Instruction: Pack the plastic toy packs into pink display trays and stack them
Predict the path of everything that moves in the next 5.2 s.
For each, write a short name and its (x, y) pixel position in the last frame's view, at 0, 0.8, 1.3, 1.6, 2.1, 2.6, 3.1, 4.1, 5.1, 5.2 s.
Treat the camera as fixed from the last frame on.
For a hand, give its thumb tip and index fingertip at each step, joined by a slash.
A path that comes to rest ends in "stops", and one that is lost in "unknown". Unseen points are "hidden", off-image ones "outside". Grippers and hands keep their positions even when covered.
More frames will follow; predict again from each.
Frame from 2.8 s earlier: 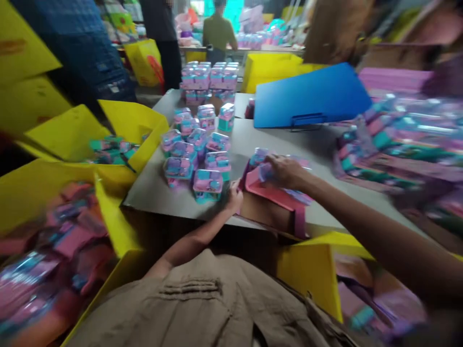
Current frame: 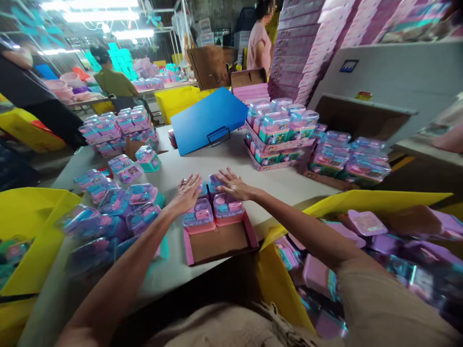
teal toy pack with clear lid: (139, 253) (139, 253) (139, 253) (139, 253) (139, 253) (150, 264) (234, 230) (237, 234) stops
teal toy pack with clear lid: (144, 220) (144, 220) (144, 220) (144, 220) (144, 220) (144, 220) (144, 220) (147, 223) (202, 240) (203, 237)
left hand: (199, 190)/(201, 180) (187, 255)/(197, 240) (168, 287)/(177, 276) (183, 274)/(188, 269) (156, 288)/(153, 294) (156, 283)/(140, 262) (228, 251)/(216, 226) (164, 255)/(163, 247) (194, 261)/(190, 244) (191, 262)/(190, 243)
right hand: (216, 189)/(214, 176) (228, 179)/(226, 172) (223, 168)/(219, 162) (242, 179)/(235, 180) (182, 231)/(163, 222) (164, 268)/(152, 241) (255, 228)/(241, 211) (155, 223)/(137, 211) (210, 252)/(186, 225) (211, 248)/(186, 227)

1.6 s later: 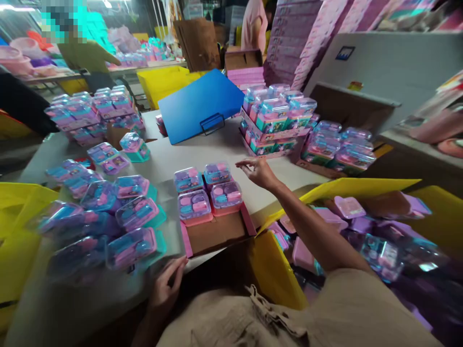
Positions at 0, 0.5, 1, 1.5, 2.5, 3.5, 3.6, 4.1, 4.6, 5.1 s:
teal toy pack with clear lid: (135, 251) (135, 251) (145, 259) (231, 217) (234, 221) stops
teal toy pack with clear lid: (140, 214) (140, 214) (140, 214) (140, 214) (137, 217) (199, 230) (200, 227) (199, 230) (201, 231) (202, 226)
left hand: (181, 263)/(186, 258) (154, 280)/(152, 285) (155, 276)/(134, 257) (225, 237)/(213, 214) (160, 247)/(158, 239) (191, 250)/(186, 234) (188, 251)/(186, 232) (191, 245)/(180, 219) (209, 237)/(206, 212) (212, 235)/(214, 211)
right hand: (238, 167)/(231, 167) (180, 223)/(158, 216) (162, 261)/(146, 235) (252, 214)/(237, 199) (148, 216)/(125, 204) (210, 241)/(183, 216) (209, 237)/(182, 218) (206, 242)/(191, 212) (228, 228)/(218, 202) (229, 229)/(215, 205)

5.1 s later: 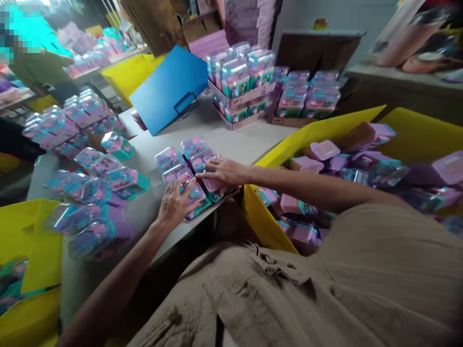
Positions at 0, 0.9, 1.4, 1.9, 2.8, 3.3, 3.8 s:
pink toy pack with clear lid: (176, 176) (176, 176) (176, 176) (176, 176) (175, 40) (216, 27) (225, 30)
teal toy pack with clear lid: (216, 183) (216, 183) (216, 183) (216, 183) (243, 34) (259, 18) (266, 22)
teal toy pack with clear lid: (192, 198) (191, 204) (191, 204) (191, 204) (191, 70) (224, 37) (235, 39)
pink cardboard display tray: (198, 187) (198, 187) (198, 187) (204, 197) (217, 80) (238, 52) (244, 62)
left hand: (199, 201)/(197, 181) (171, 172)/(166, 159) (176, 159)/(174, 151) unknown
right hand: (214, 194)/(197, 177) (198, 168)/(191, 155) (185, 154)/(185, 145) (213, 162)/(218, 166) unknown

